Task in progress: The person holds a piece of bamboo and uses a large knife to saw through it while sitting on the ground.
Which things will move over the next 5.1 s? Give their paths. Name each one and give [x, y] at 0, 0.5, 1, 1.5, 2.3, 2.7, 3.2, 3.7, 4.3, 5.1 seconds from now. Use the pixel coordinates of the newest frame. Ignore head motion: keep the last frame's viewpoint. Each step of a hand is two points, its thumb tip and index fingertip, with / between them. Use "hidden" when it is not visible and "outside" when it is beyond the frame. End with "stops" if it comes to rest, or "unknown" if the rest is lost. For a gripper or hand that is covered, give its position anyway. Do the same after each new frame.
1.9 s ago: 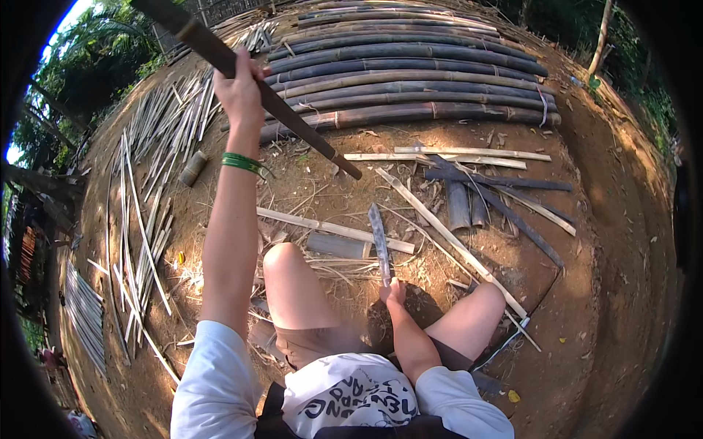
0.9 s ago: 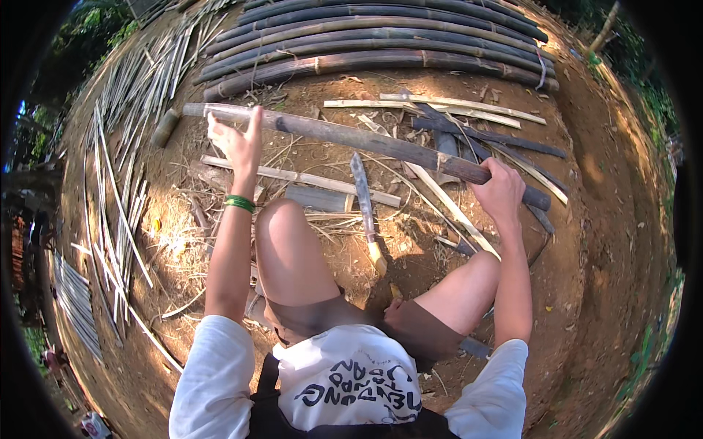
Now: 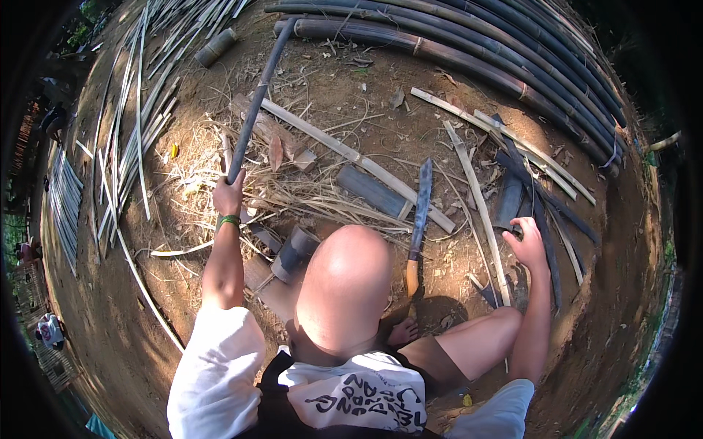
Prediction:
dark split bamboo slat: [255, 105] [260, 84] [258, 98] [304, 93] [294, 128] stops
bamboo slat with pale inner face and dark skin: [480, 204] [480, 204] [480, 204] [510, 239] [628, 142] [465, 32] [374, 29] [363, 33] [317, 76] [303, 65]
machete with wooden handle: [418, 227] [418, 227] [418, 227] [418, 227] [418, 227] [418, 227] [412, 221] [438, 180] [418, 129] [419, 178]
left hand: [244, 172]/[232, 182] [241, 140]/[228, 150] [230, 172]/[220, 158] [310, 145]/[311, 117] unknown
right hand: [508, 235]/[514, 223] [526, 298]/[533, 293] [469, 309]/[482, 299] [498, 295]/[506, 289] [604, 172]/[607, 169] [441, 204]/[448, 186] [396, 260]/[411, 255] [417, 224]/[423, 226] [408, 199]/[416, 207] [413, 199]/[414, 206]

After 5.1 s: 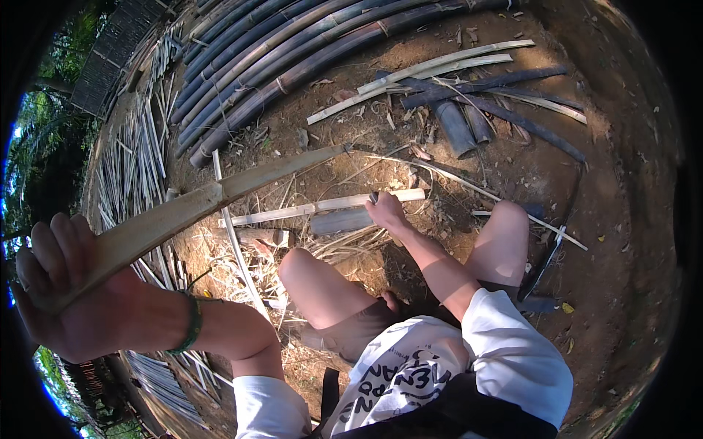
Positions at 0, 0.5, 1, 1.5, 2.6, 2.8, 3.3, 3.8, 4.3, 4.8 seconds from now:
bamboo slat with pale inner face and dark skin: [218, 193] [206, 198] [199, 191] [201, 197] [204, 189] [206, 186] [208, 181] [191, 175] [184, 166] [199, 153]
machete with wooden handle: [362, 182] [340, 178] [307, 175] [326, 184] [338, 175] [363, 181] [381, 180] [349, 183] [351, 186] [382, 186]
left hand: [31, 306]/[43, 275] [33, 288]/[48, 246] [30, 246]/[49, 259] [28, 242]/[50, 256] [31, 271]/[44, 259] [37, 294]/[45, 271] [29, 277]/[47, 278] [28, 205]/[41, 208] [26, 216]/[43, 178] [25, 180]/[38, 172]
right hand: [368, 203]/[377, 205] [358, 213]/[365, 212] [347, 215]/[353, 213] [362, 217]/[368, 215] [365, 213]/[372, 211] [379, 211]/[385, 211] [386, 204]/[392, 201] [356, 209]/[365, 212] [361, 215]/[369, 213] [385, 213]/[392, 211]

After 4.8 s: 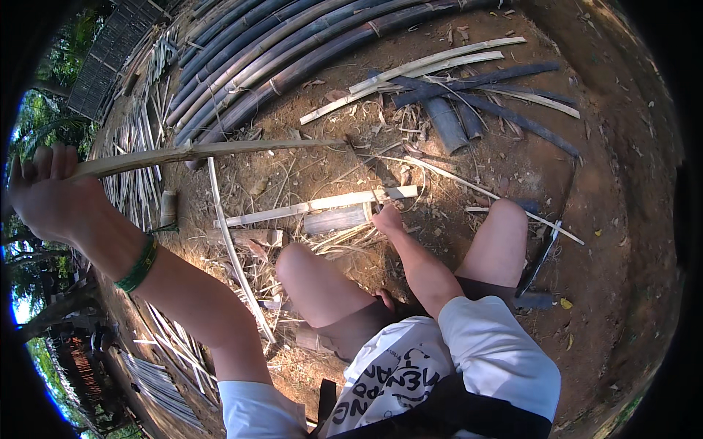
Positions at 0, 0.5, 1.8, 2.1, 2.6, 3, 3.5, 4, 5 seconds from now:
bamboo slat with pale inner face and dark skin: [188, 153] [182, 156] [204, 135] [212, 149] [214, 179] [230, 195] [260, 209] [257, 213] [264, 196]
machete with wooden handle: [371, 184] [360, 178] [254, 170] [278, 170] [245, 180] [241, 188] [274, 190] [298, 179] [320, 168]
right hand: [376, 212]/[382, 210] [365, 210]/[372, 211] [310, 238]/[323, 236] [317, 233]/[329, 229] [308, 249]/[320, 243] [319, 251]/[330, 244] [334, 256]/[348, 251] [338, 239]/[349, 237] [352, 218]/[362, 219]

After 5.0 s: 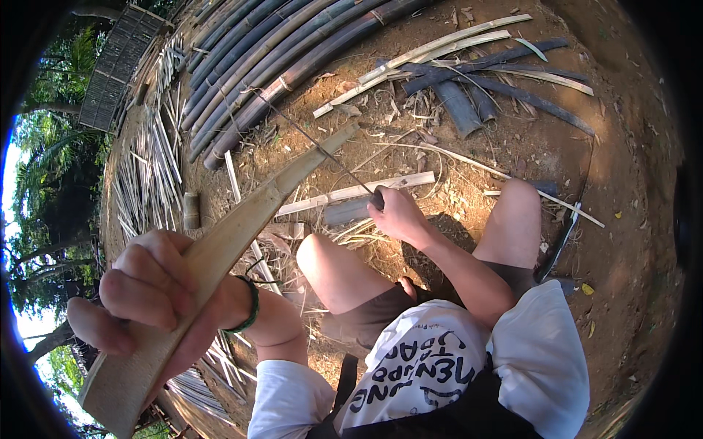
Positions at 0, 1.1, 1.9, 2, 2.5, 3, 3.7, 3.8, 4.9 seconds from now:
bamboo slat with pale inner face and dark skin: [266, 199] [260, 205] [258, 213] [260, 218] [262, 218] [259, 214] [238, 209] [244, 205] [251, 212]
machete with wooden handle: [335, 160] [387, 162] [265, 214] [274, 211] [332, 172] [371, 172] [287, 184] [255, 217] [350, 167]
left hand: [171, 401]/[121, 339] [137, 404]/[122, 329] [148, 421]/[125, 334] [158, 428]/[135, 347] [163, 431]/[141, 355] [152, 416]/[134, 344] [109, 367]/[116, 295] [110, 374]/[117, 293] [149, 396]/[119, 319]
right hand: [369, 209]/[380, 209] [389, 180]/[393, 177] [341, 266]/[356, 258] [348, 257]/[361, 250] [370, 221]/[378, 218] [388, 198]/[393, 198] [343, 240]/[355, 237] [333, 263]/[347, 259] [383, 205]/[388, 203]

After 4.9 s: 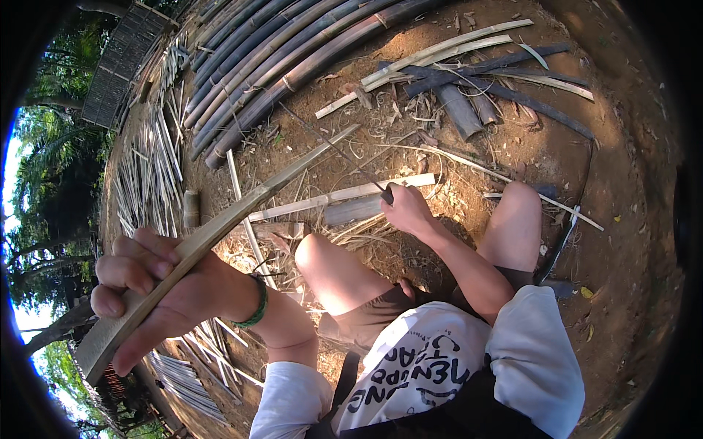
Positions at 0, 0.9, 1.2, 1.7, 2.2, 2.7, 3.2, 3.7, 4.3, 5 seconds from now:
bamboo slat with pale inner face and dark skin: [257, 195] [247, 191] [246, 189] [256, 165] [231, 174] [234, 159] [238, 164] [253, 164] [249, 152] [234, 183]
machete with wooden handle: [354, 164] [340, 165] [368, 165] [417, 163] [398, 163] [255, 175] [281, 171] [251, 185] [365, 165] [374, 179]
left hand: [140, 381]/[115, 297] [130, 371]/[114, 291] [121, 355]/[110, 281] [105, 315]/[107, 230] [86, 300]/[98, 225] [57, 248]/[95, 193] [69, 278]/[118, 208] [77, 289]/[126, 215] [57, 234]/[85, 200] [57, 275]/[75, 241]
right hand: [385, 202]/[391, 201] [377, 208]/[384, 206] [395, 196]/[402, 196] [426, 186]/[431, 186] [398, 183]/[405, 183] [323, 233]/[336, 230] [328, 236]/[338, 231] [327, 237]/[336, 231] [368, 187]/[377, 189] [379, 211]/[393, 216]

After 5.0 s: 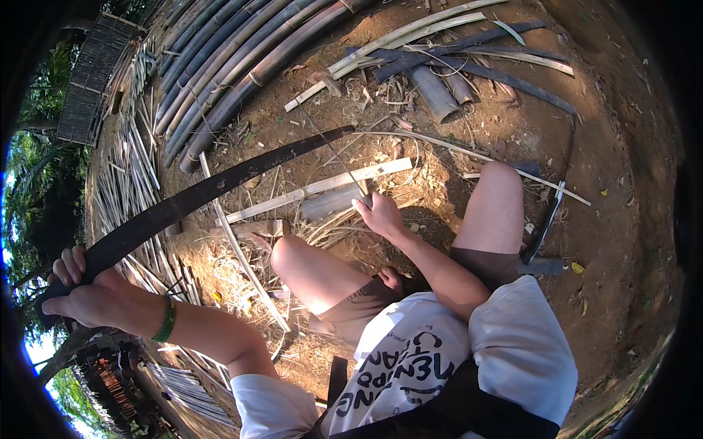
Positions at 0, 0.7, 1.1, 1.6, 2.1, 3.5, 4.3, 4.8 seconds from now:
bamboo slat with pale inner face and dark skin: [200, 193] [188, 179] [184, 167] [178, 167] [175, 161] [174, 169] [176, 160] [179, 170]
machete with wooden handle: [347, 170] [372, 148] [342, 152] [346, 160] [363, 152] [383, 157] [378, 150] [378, 148]
left hand: [47, 313]/[56, 276] [43, 250]/[60, 237] [32, 221]/[50, 218] [32, 215]/[38, 219] [33, 205]/[37, 218] unknown
right hand: [355, 202]/[370, 206] [369, 173]/[372, 178] [347, 184]/[360, 184] [365, 181]/[370, 168] [369, 177]/[374, 171] [394, 177]/[394, 170] [392, 174]/[393, 165] [396, 170]/[393, 162]

